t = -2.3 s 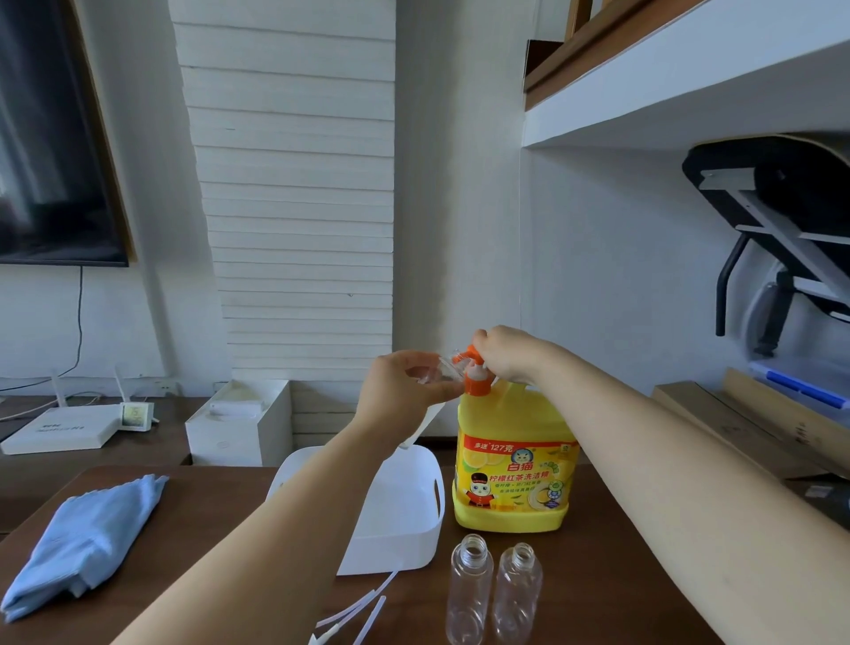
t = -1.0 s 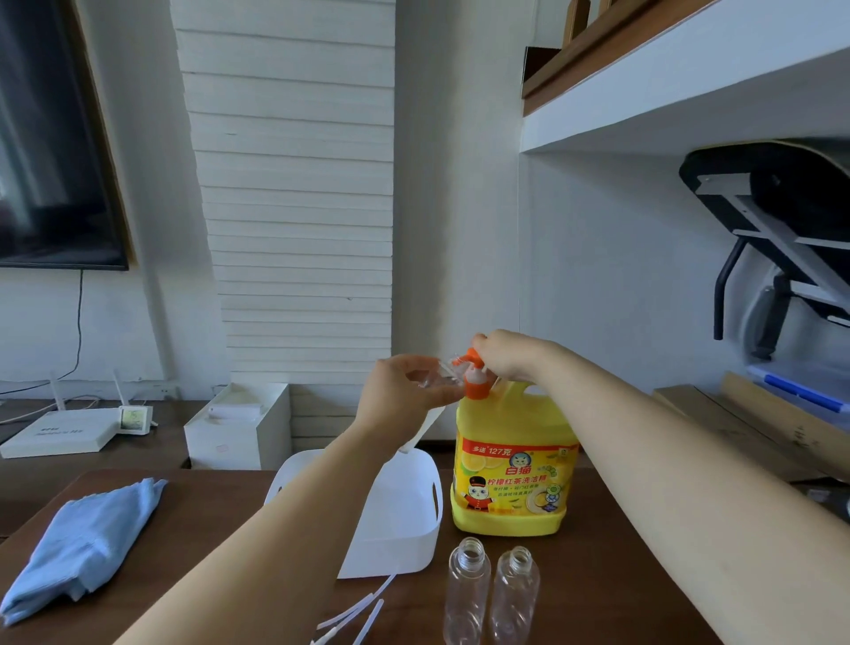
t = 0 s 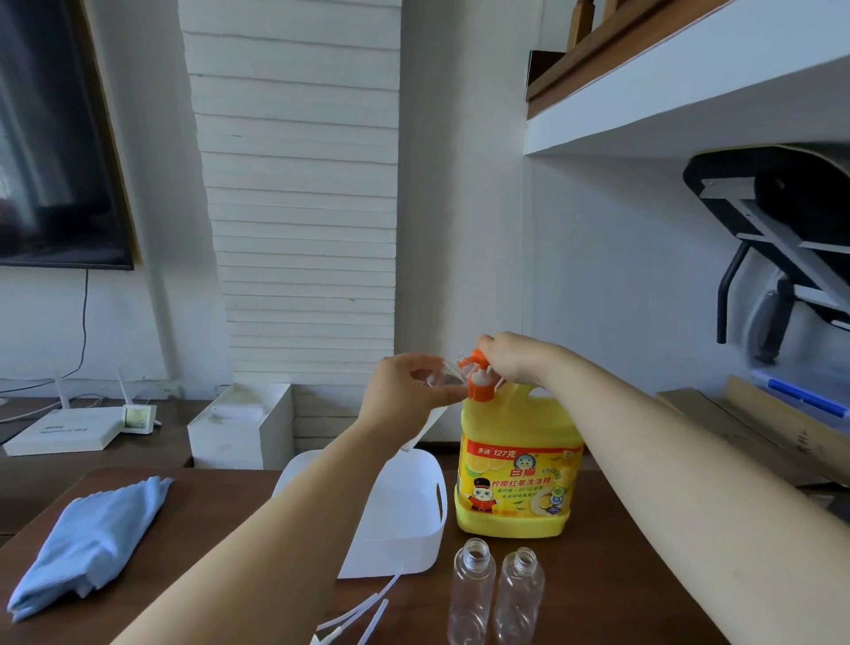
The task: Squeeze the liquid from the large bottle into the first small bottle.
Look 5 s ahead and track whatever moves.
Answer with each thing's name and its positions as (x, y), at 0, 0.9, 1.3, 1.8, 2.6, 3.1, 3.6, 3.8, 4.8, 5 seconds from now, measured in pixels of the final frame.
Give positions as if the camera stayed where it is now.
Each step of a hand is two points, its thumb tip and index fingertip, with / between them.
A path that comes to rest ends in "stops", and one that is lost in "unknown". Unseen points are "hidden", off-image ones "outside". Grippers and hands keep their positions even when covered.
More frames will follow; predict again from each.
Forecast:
left hand: (470, 384)/(444, 360) (472, 386)/(450, 365) (470, 389)/(449, 366) (472, 386)/(454, 365) (473, 392)/(457, 377) (471, 390)/(455, 370) (473, 386)/(453, 364) (473, 390)/(456, 373) stops
right hand: (475, 356)/(479, 359) (477, 358)/(483, 361) (469, 372)/(480, 355) (478, 358)/(483, 356) (471, 370)/(482, 360) (471, 371)/(481, 357) (476, 364)/(478, 357) (474, 365)/(480, 358) stops

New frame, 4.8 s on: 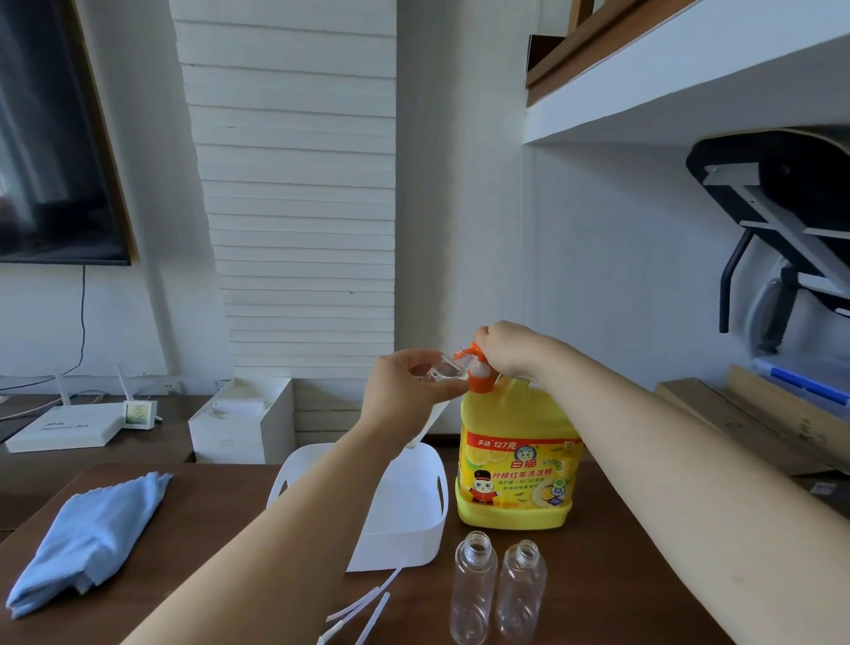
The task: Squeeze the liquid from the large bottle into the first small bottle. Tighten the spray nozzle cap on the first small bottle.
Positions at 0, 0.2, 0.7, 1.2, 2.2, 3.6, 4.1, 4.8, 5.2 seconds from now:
small clear plastic bottle: (429, 399) (427, 407) (429, 398) (431, 402) (433, 404) (439, 408) (428, 400) (383, 403) (341, 472)
left hand: (472, 382)/(457, 367) (470, 388)/(451, 365) (472, 380)/(449, 355) (471, 382)/(445, 356) (472, 382)/(444, 358) (469, 385)/(446, 366) (451, 376)/(433, 358) (401, 372)/(388, 352) (362, 449)/(344, 417)
right hand: (471, 363)/(482, 345) (470, 359)/(483, 352) (476, 359)/(481, 347) (471, 362)/(481, 349) (471, 364)/(481, 349) (476, 360)/(483, 326) (480, 311)/(470, 349) (438, 386)/(449, 355) (357, 509)/(358, 476)

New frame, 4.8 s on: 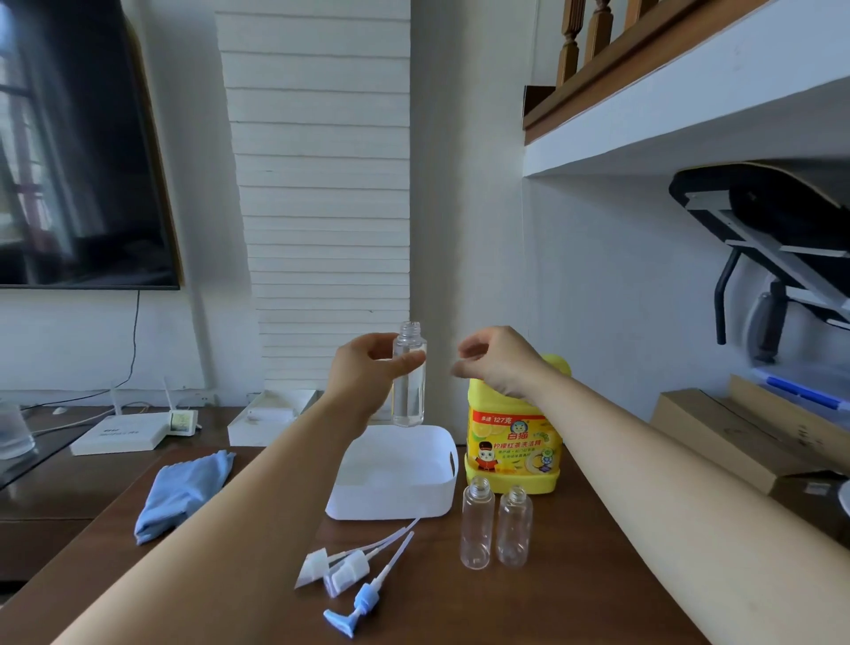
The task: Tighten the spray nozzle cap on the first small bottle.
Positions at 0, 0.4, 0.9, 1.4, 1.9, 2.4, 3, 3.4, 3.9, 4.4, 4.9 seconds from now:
small clear plastic bottle: (409, 376) (383, 418) (358, 484) (367, 505) (371, 507) (382, 503) (390, 492) (395, 490) (376, 502) (364, 506) (359, 500)
white spray nozzle cap: (315, 567) (315, 567) (315, 567) (315, 567) (311, 570) (286, 492) (262, 426) (272, 399) (262, 404) (271, 399) (335, 437)
left hand: (422, 354)/(412, 342) (397, 401)/(384, 383) (376, 467)/(354, 438) (301, 544)/(316, 511) (305, 585)/(307, 546) (284, 492)/(282, 481) (263, 424)/(258, 425) (268, 394)/(258, 388) (257, 398)/(249, 392) (277, 395)/(268, 380) (335, 439)/(339, 410)
right hand: (448, 368)/(456, 348) (393, 446)/(393, 426) (350, 510)/(356, 478) (358, 527)/(363, 502) (361, 529)/(366, 501) (372, 527)/(379, 501) (381, 508)/(389, 486) (385, 503)/(396, 482) (363, 518)/(380, 499) (353, 522)/(366, 497) (348, 512)/(363, 492)

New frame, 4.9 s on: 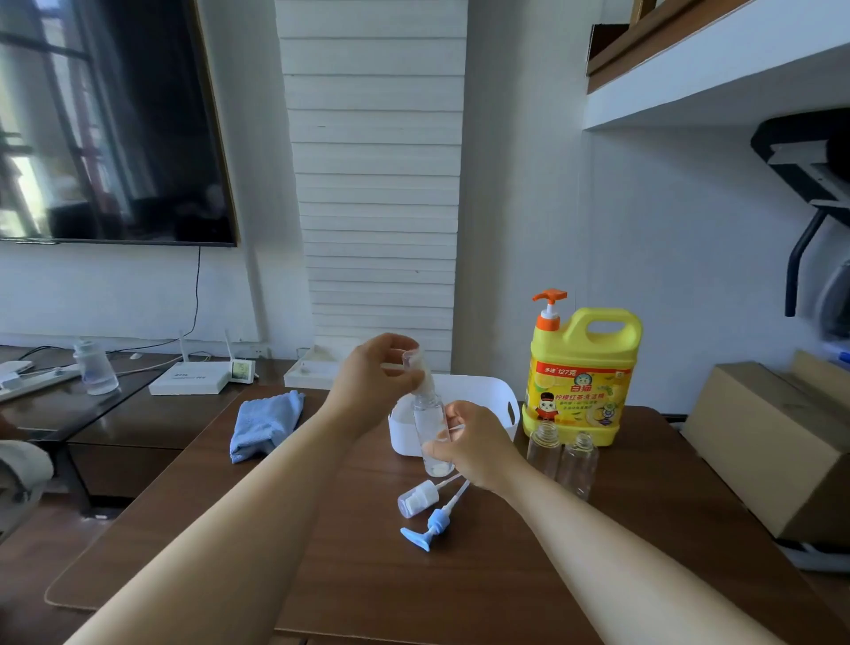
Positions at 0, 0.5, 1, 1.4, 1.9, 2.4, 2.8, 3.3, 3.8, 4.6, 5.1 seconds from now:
small clear plastic bottle: (433, 434) (436, 437) (441, 432) (443, 432) (445, 431) (445, 418) (431, 416) (431, 427) stops
white spray nozzle cap: (418, 372) (431, 377) (437, 371) (441, 372) (445, 373) (447, 360) (437, 359) (444, 366) stops
left hand: (418, 375)/(420, 349) (437, 383)/(445, 353) (450, 371)/(456, 343) (445, 368)/(460, 345) (447, 370)/(454, 351) (460, 399)/(446, 365) (442, 404)/(442, 382) (446, 410)/(448, 386) (453, 407)/(454, 384) stops
right hand: (424, 442)/(436, 427) (427, 445)/(437, 430) (430, 439)/(440, 429) (431, 441)/(442, 431) (437, 440)/(446, 430) (434, 421)/(440, 405) (445, 411)/(440, 392) (439, 362)/(432, 340) (431, 361)/(444, 342) (427, 343)/(429, 333) (426, 352)/(448, 339)

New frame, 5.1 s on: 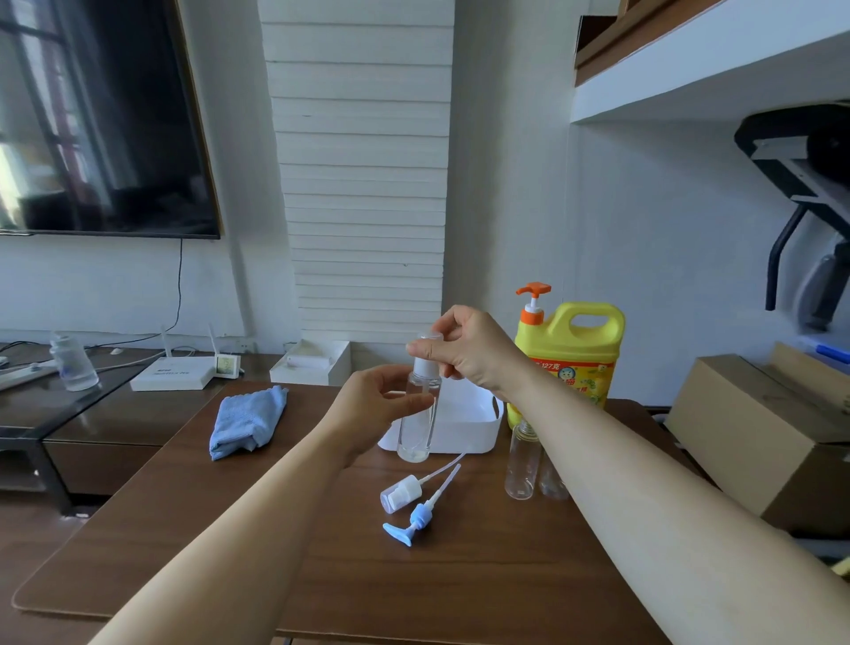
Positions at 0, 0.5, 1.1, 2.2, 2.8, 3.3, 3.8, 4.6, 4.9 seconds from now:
small clear plastic bottle: (418, 419) (418, 417) (418, 415) (423, 416) (418, 416) (413, 417) (391, 431) (380, 450) (381, 450)
white spray nozzle cap: (428, 355) (427, 354) (426, 352) (430, 350) (427, 353) (420, 357) (391, 377) (377, 403) (373, 403)
left hand: (433, 397)/(433, 375) (434, 397)/(434, 375) (434, 393)/(433, 371) (437, 392)/(435, 372) (435, 392)/(433, 374) (429, 397)/(424, 379) (405, 417)/(395, 401) (399, 441)/(365, 396) (402, 366)/(367, 325)
right hand: (407, 346)/(430, 333) (406, 347)/(431, 333) (420, 345)/(425, 332) (418, 360)/(432, 346) (418, 356)/(420, 332) (410, 363)/(416, 338) (399, 384)/(417, 363) (456, 398)/(443, 388) (494, 374)/(474, 366)

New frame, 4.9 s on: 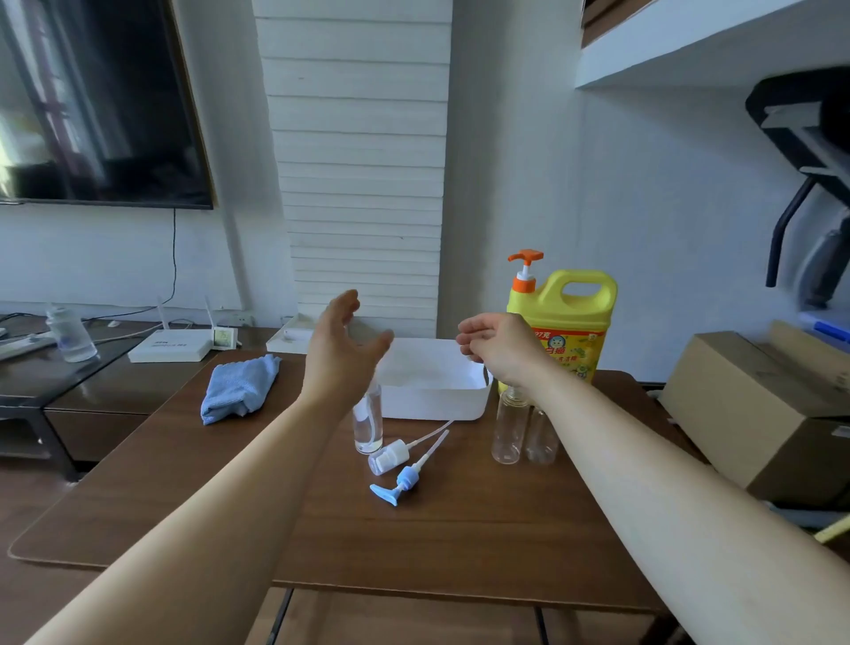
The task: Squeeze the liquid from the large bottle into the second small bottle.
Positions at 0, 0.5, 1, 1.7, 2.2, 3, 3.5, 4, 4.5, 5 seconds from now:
small clear plastic bottle: (510, 426) (510, 426) (517, 404) (488, 296) (491, 282) (488, 282) (490, 286) (487, 291) (489, 280) (490, 282)
left hand: (389, 329)/(354, 289) (498, 394)/(472, 350) (517, 404)/(504, 379) (499, 279)/(491, 266) (504, 274)/(497, 259) (506, 273)/(502, 266) (507, 275)/(499, 266) (504, 278)/(494, 266) (507, 271)/(503, 267) (508, 274)/(504, 272)
right hand: (483, 340)/(464, 332) (543, 340)/(521, 329) (553, 320)/(530, 312) (537, 224)/(533, 247) (519, 267)/(526, 261) (526, 269)/(527, 264) (523, 272)/(527, 263) (520, 273)/(523, 270) (524, 270)/(528, 263) (520, 272)/(527, 263)

